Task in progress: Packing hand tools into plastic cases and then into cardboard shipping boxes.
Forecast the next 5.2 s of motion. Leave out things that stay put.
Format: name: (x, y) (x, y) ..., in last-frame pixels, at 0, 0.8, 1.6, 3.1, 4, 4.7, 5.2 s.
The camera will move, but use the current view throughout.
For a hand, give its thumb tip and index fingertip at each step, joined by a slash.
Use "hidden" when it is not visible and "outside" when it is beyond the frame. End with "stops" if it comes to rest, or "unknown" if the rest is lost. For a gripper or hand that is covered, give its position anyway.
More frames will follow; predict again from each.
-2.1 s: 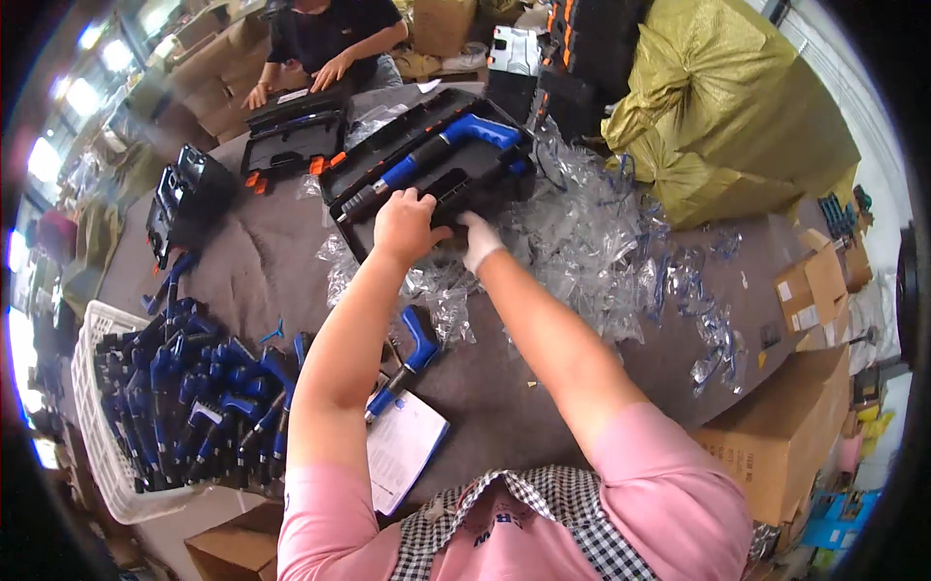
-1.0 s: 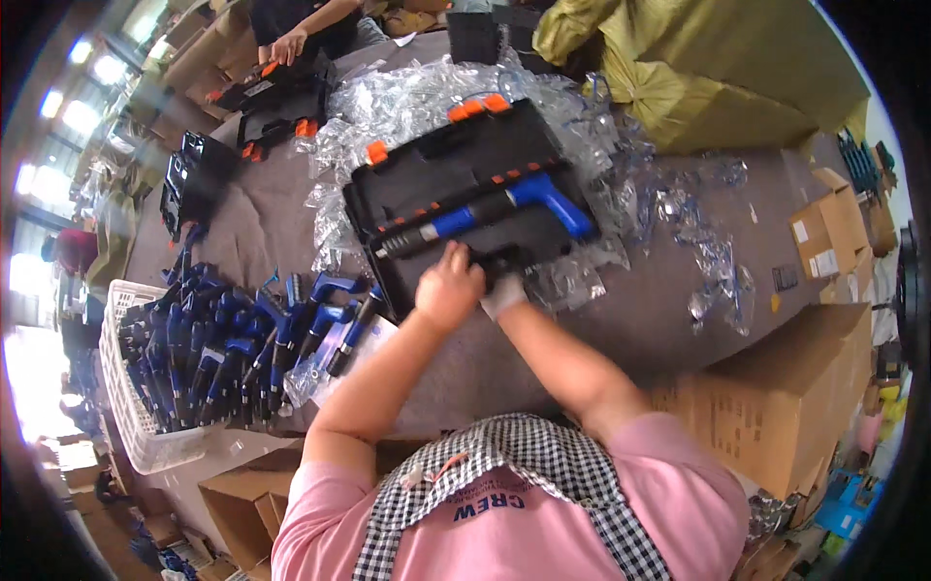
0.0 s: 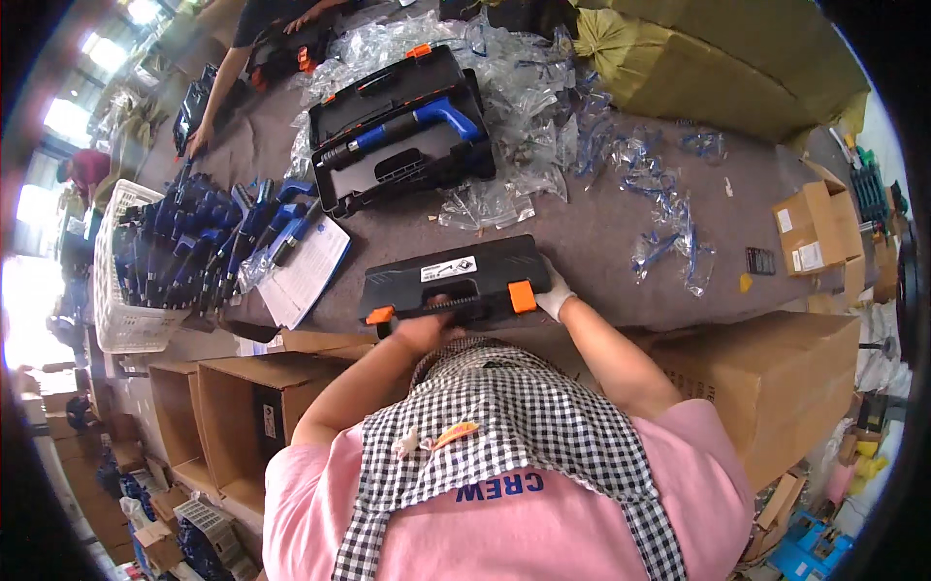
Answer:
black tool case with blue nail gun: (455, 283) (452, 257) stops
small clear bag of parts: hidden hidden (562, 131) (403, 307) (404, 304) (403, 314) (403, 314)
bagged safety glasses: hidden (615, 153) (601, 211) (501, 268) (457, 297) (448, 302) (448, 302)
left hand: (455, 330)/(452, 304) (488, 233)/(489, 219) (555, 149)/(556, 124) (438, 317)/(424, 296) (445, 309)/(435, 299) (340, 274)/(334, 267) (326, 270)/(322, 271)
right hand: (519, 282)/(522, 255) (587, 158)/(614, 156) (597, 236)/(614, 216) (531, 262)/(532, 263) (494, 307)/(477, 293) (502, 315)/(482, 295) (474, 292)/(461, 265)

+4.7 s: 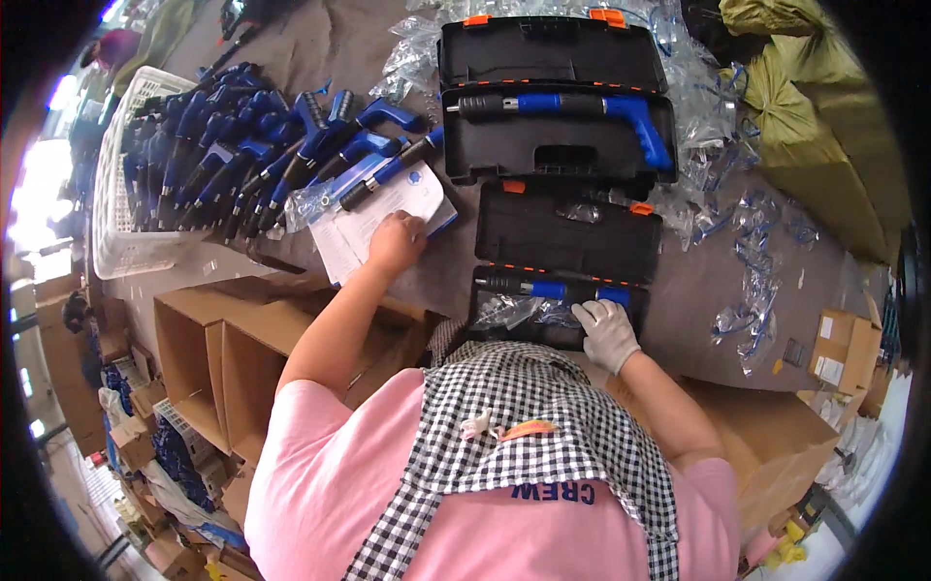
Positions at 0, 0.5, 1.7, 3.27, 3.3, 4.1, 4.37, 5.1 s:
black tool case with blue nail gun: (561, 267) (561, 267) (561, 267) (561, 267) (561, 267) (562, 262) (557, 257) (570, 302)
white instruction sheet: (381, 221) (382, 222) (381, 228) (567, 268) (566, 268) (571, 280) (576, 271) hidden
left hand: (425, 235)/(418, 223) (408, 225)/(400, 223) (462, 201)/(439, 190) (563, 281)/(568, 253) (560, 281)/(567, 252) (569, 201)/(573, 185) (555, 198)/(561, 181) (511, 342)/(537, 300)
right hand: (591, 334)/(578, 307) (582, 314)/(581, 284) (565, 313)/(563, 292) (620, 265)/(620, 272) (622, 265)/(621, 271) (579, 318)/(576, 305) (575, 309)/(576, 298) (570, 304)/(574, 286)

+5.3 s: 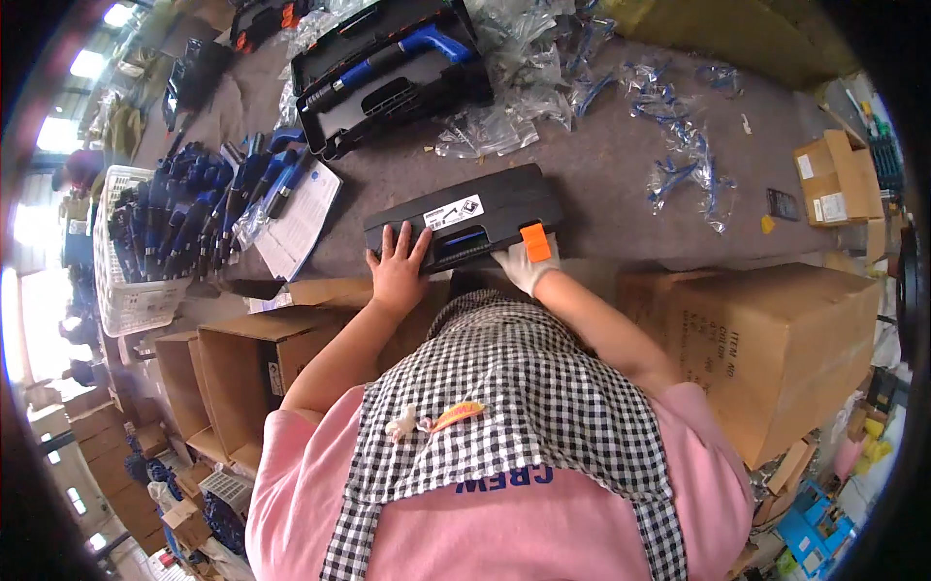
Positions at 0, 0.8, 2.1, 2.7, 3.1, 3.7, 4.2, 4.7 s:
black tool case with blue nail gun: (460, 221) (460, 226) (462, 201) (462, 201) hidden hidden hidden hidden
black tool case with blue nail gun: (388, 67) (388, 67) (386, 67) (405, 78) (430, 164) stops
small clear bag of parts: hidden hidden hidden (411, 166) (387, 208) (405, 214) (387, 236) (387, 236)
bagged safety glasses: (668, 183) (668, 183) (668, 183) (668, 183) (668, 183) (673, 195) (466, 201) (439, 210)
left hand: (423, 276)/(426, 230) (420, 297)/(421, 238) (415, 192)/(404, 174) (418, 187)/(409, 184) (386, 226)/(376, 212) (420, 230)/(410, 226) (349, 214)/(332, 201) (327, 216)/(319, 210)
right hand: (492, 250)/(500, 226) (531, 271)/(502, 212) (449, 48)/(485, 33) (522, 69)/(531, 68) (539, 179)/(543, 178) (674, 169)/(684, 186) (482, 188)/(469, 188) (470, 222)/(459, 206)

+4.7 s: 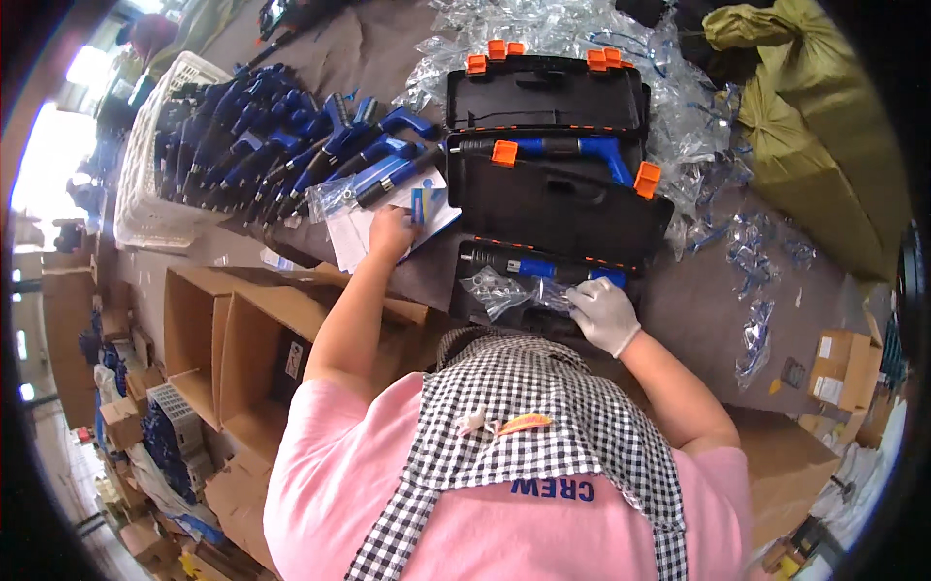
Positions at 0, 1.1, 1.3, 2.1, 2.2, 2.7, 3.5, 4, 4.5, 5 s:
black tool case with blue nail gun: (556, 244) (556, 244) (556, 244) (555, 261) (563, 277) (566, 301) (554, 297) (558, 299) (583, 288) (562, 282)
bagged safety glasses: (553, 295) (600, 321) (600, 321) hidden hidden hidden hidden hidden hidden hidden
white instruction sheet: (390, 221) (550, 248) (549, 246) (549, 252) (545, 264) hidden hidden hidden hidden hidden
left hand: (417, 227)/(408, 216) (561, 305)/(568, 266) (550, 276)/(562, 240) (491, 192)/(481, 148) (485, 237)/(473, 178) (470, 316)/(469, 296) (475, 320)/(516, 282) (476, 320)/(507, 281) (482, 292)/(497, 283) (476, 339)/(496, 300)
right hand: (572, 315)/(569, 296) (609, 261)/(619, 251) (611, 260)/(627, 245) (566, 301)/(565, 291) (565, 300)/(564, 289) (618, 389)/(621, 369) (610, 332)/(602, 302) (567, 344)/(562, 319) (564, 292)/(551, 276) (551, 321)/(543, 307)

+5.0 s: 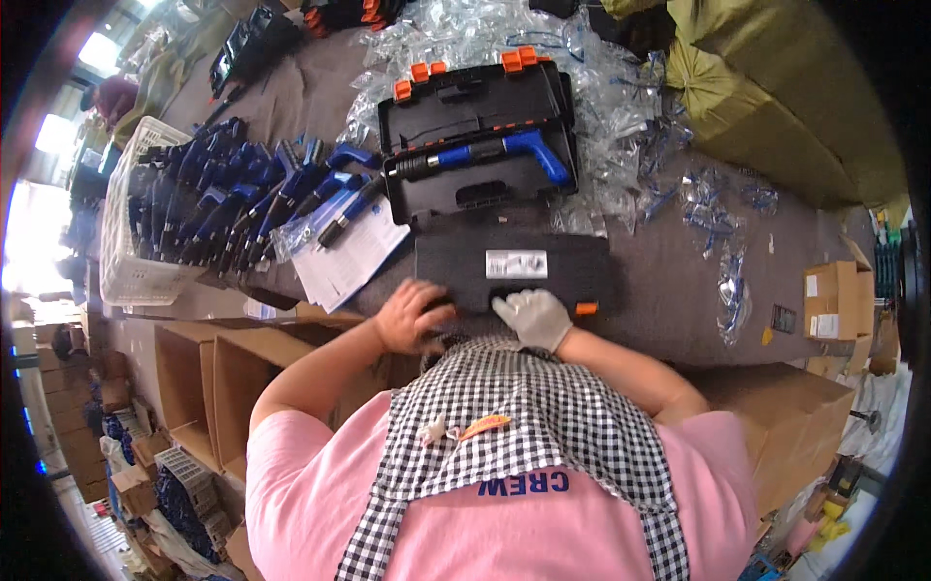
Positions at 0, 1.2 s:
black tool case with blue nail gun: (477, 148) (511, 247)
left hand: (442, 347)/(451, 306) (387, 251)/(371, 242)
right hand: (510, 316)/(500, 304) (619, 275)/(621, 267)

